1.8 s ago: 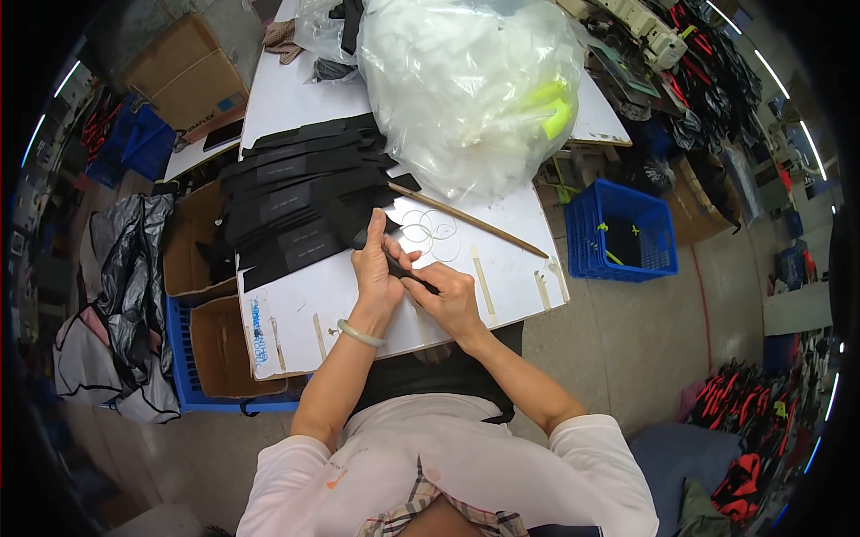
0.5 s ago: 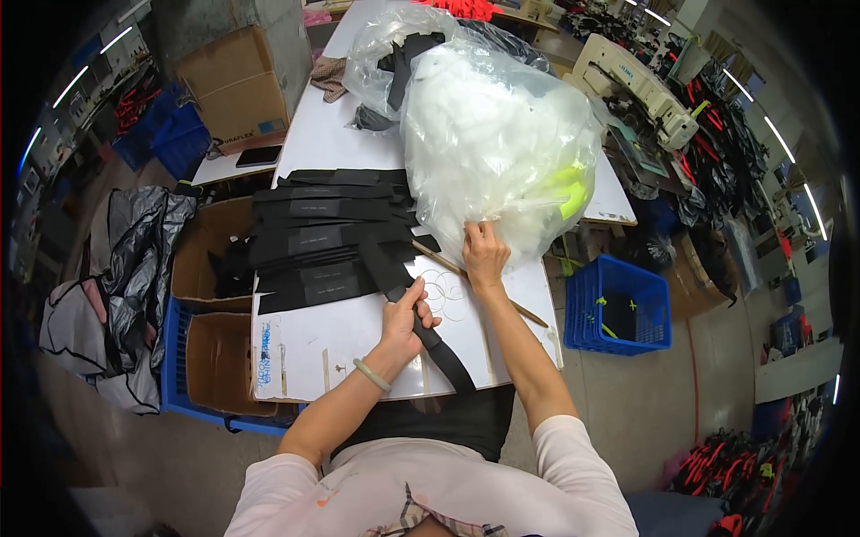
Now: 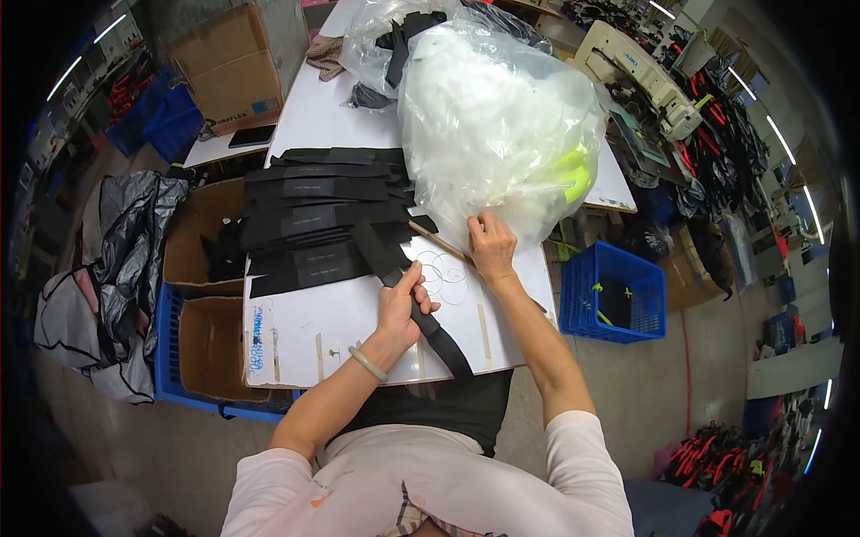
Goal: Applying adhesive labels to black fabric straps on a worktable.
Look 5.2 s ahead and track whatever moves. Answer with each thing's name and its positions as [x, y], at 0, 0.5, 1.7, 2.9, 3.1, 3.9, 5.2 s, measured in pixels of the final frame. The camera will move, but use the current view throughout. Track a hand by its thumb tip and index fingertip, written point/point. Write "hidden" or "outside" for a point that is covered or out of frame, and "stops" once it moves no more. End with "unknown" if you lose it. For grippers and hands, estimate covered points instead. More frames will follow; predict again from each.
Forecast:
black fabric strap: [411, 299] [412, 295] [396, 307] [380, 301] [389, 302] [370, 294] [446, 330]
small white label strip: hidden [431, 277] [431, 304] [425, 334] [417, 324] hidden hidden
left hand: [418, 262]/[419, 280] [437, 276]/[438, 269] [390, 256]/[401, 280] [351, 243]/[368, 275] [357, 242]/[373, 275] [350, 239]/[367, 271] [431, 375]/[434, 363]
right hand: [477, 229]/[475, 226] [450, 299]/[456, 291] [439, 334]/[458, 335] [431, 342]/[444, 337] [422, 339]/[431, 333] [400, 346]/[401, 321] [478, 334]/[479, 327]

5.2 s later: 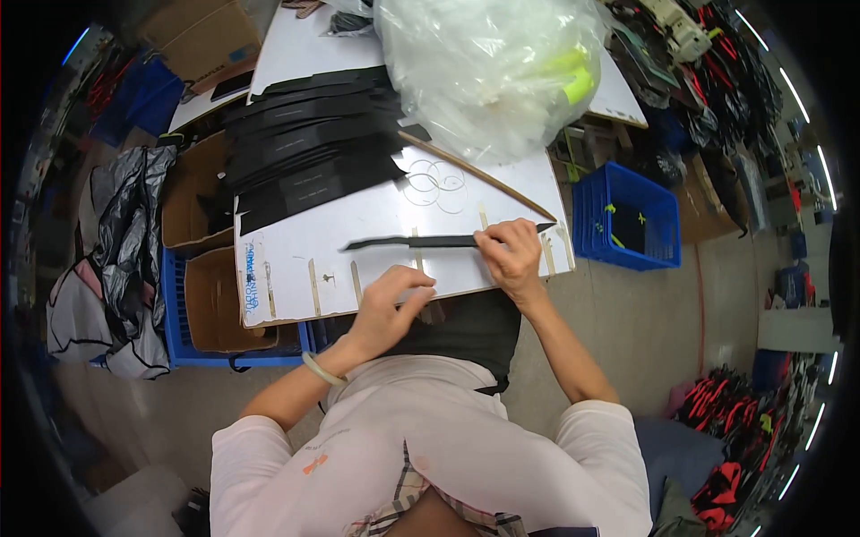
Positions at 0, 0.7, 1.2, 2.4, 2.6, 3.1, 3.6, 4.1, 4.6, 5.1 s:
black fabric strap: [447, 242] [456, 268] [458, 272] [459, 270] [457, 272] [459, 273] [458, 269] [338, 270] [304, 252] [304, 252]
black fabric strap: [310, 185] [310, 185] [310, 185] [310, 185] [310, 185] [310, 185] [310, 185] [313, 193] [305, 220] [372, 215]
left hand: [432, 291]/[435, 278] [461, 307]/[476, 266] [464, 304]/[480, 272] [468, 299]/[479, 270] [465, 309]/[478, 281] [480, 305]/[484, 270] [480, 302]/[483, 267] [340, 287]/[345, 264] [316, 210]/[332, 192] [359, 181]/[383, 186]
right hand: [483, 246]/[483, 236] [502, 287]/[506, 264] [504, 287]/[508, 267] [513, 259]/[514, 249] [443, 275]/[440, 259] [388, 288]/[395, 278] [385, 281]/[390, 273] [338, 197]/[332, 183] [365, 225]/[370, 207] [414, 243]/[422, 252]

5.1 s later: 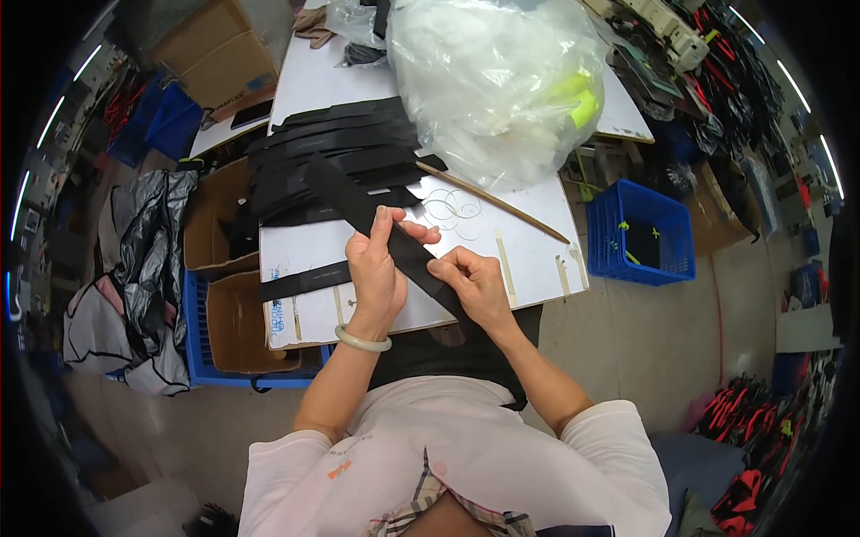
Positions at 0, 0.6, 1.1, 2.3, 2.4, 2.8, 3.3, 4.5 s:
black fabric strap: [392, 242] [430, 212] [421, 220] [408, 224] [404, 227] [405, 224] [403, 233] [397, 226]
small white label strip: hidden hidden hidden [437, 224] [441, 224] [434, 221] [446, 220] [436, 250]
left hand: [380, 211]/[402, 215] [410, 173]/[432, 192] [414, 175]/[420, 208] [437, 228]/[443, 211] [437, 232]/[444, 214] [441, 215]/[443, 213] [383, 176]/[401, 199] [357, 173]/[385, 195]
right hand: [432, 268]/[440, 277] [457, 245]/[463, 247] [441, 253]/[452, 244] [456, 224]/[454, 234] [460, 224]/[455, 234] [447, 240]/[450, 226] [458, 241]/[462, 238] [440, 265]/[451, 256]

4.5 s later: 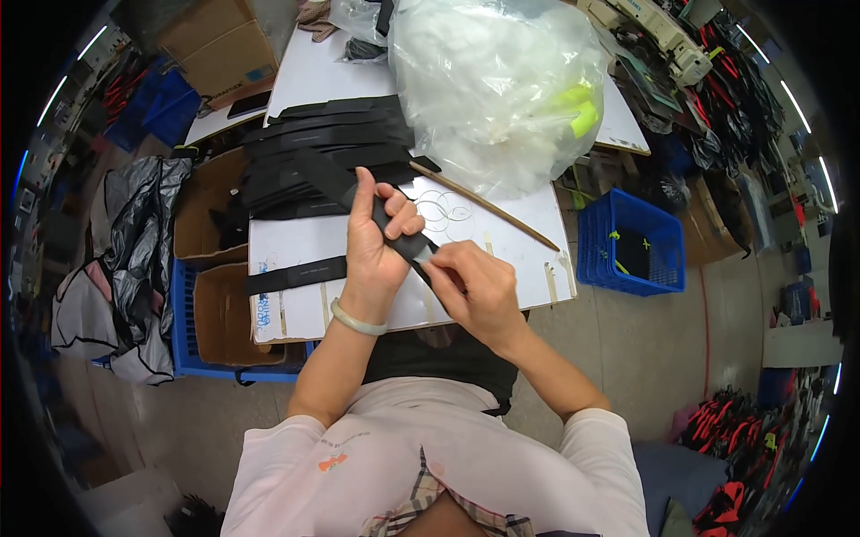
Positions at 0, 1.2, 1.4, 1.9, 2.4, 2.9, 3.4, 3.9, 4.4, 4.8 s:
black fabric strap: [388, 226] [358, 211] [441, 259] [460, 293] [460, 294] [460, 298] [456, 296] [455, 298] [465, 295] [465, 293]
left hand: [351, 170]/[378, 193] [391, 217]/[429, 219] [444, 319]/[445, 308] [458, 331]/[475, 296] [466, 330]/[485, 295] [467, 325]/[480, 295] [469, 324]/[480, 294] [470, 327]/[479, 297] [462, 326]/[478, 296] [461, 324]/[477, 294]
right hand: [430, 268]/[441, 259] [440, 274]/[447, 262] [492, 273]/[496, 263] [505, 317]/[507, 296] [506, 316]/[507, 298] [506, 316]/[508, 298] [499, 306]/[501, 290] [487, 276]/[488, 256] [524, 282]/[536, 278] [525, 281]/[537, 278]

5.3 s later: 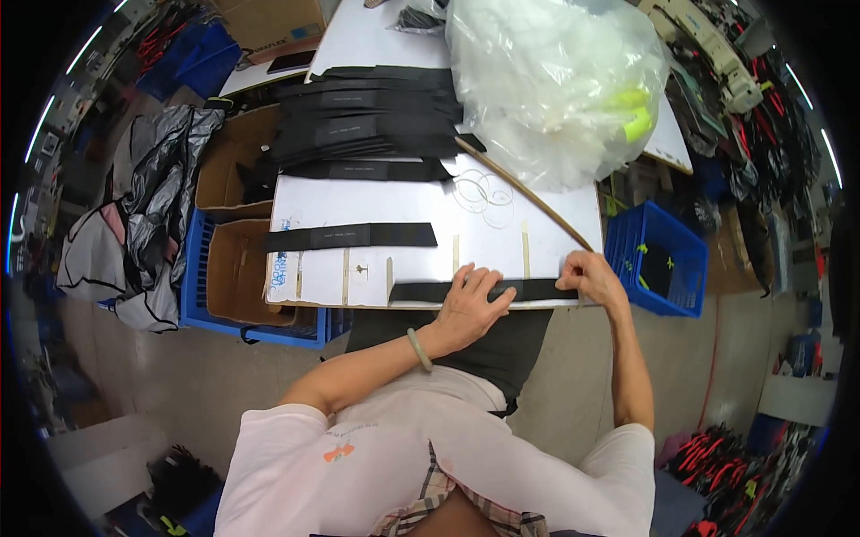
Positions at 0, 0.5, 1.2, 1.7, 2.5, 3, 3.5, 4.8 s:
black fabric strap: [484, 290] [349, 232] stops
black fabric strap: [363, 170] [367, 163] [400, 181] [425, 174] [436, 204] [424, 220] [445, 181] [435, 206]
small white label strip: hidden hidden hidden hidden hidden hidden [474, 194] [473, 236]
left hand: [503, 312]/[512, 291] [357, 247]/[364, 226] [398, 156]/[421, 150] [417, 137]/[436, 155] [449, 167]/[449, 198] [438, 187]/[435, 217] [489, 200]/[495, 190] [422, 149]/[438, 179]
right hand: [561, 287]/[572, 283] [392, 177]/[392, 163] [434, 209]/[442, 216] [454, 217]/[461, 207] [471, 231]/[474, 227] [512, 151]/[516, 149] [493, 227]/[500, 220] [477, 260]/[496, 254]

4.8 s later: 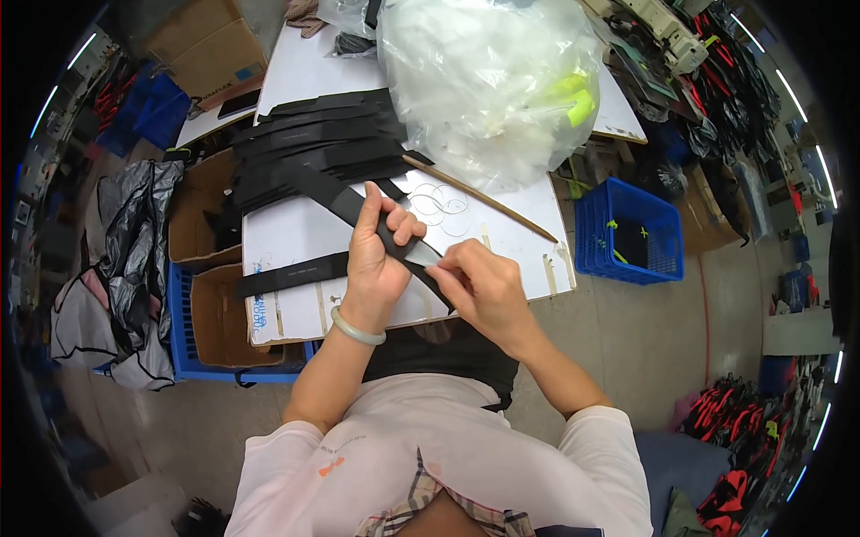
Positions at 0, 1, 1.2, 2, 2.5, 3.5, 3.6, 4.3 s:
black fabric strap: [386, 234] [367, 218] [353, 209] [463, 290] [457, 291] stops
left hand: [365, 183]/[385, 208] [345, 183]/[373, 204] [382, 205]/[423, 221] [466, 328]/[481, 294] [464, 317]/[483, 294] unknown
right hand: [433, 276]/[449, 268] [405, 286]/[404, 256] [448, 272]/[453, 258] [503, 304]/[504, 294] [504, 310]/[501, 291] [506, 308]/[502, 291] [506, 308]/[502, 291] [481, 289]/[477, 275]

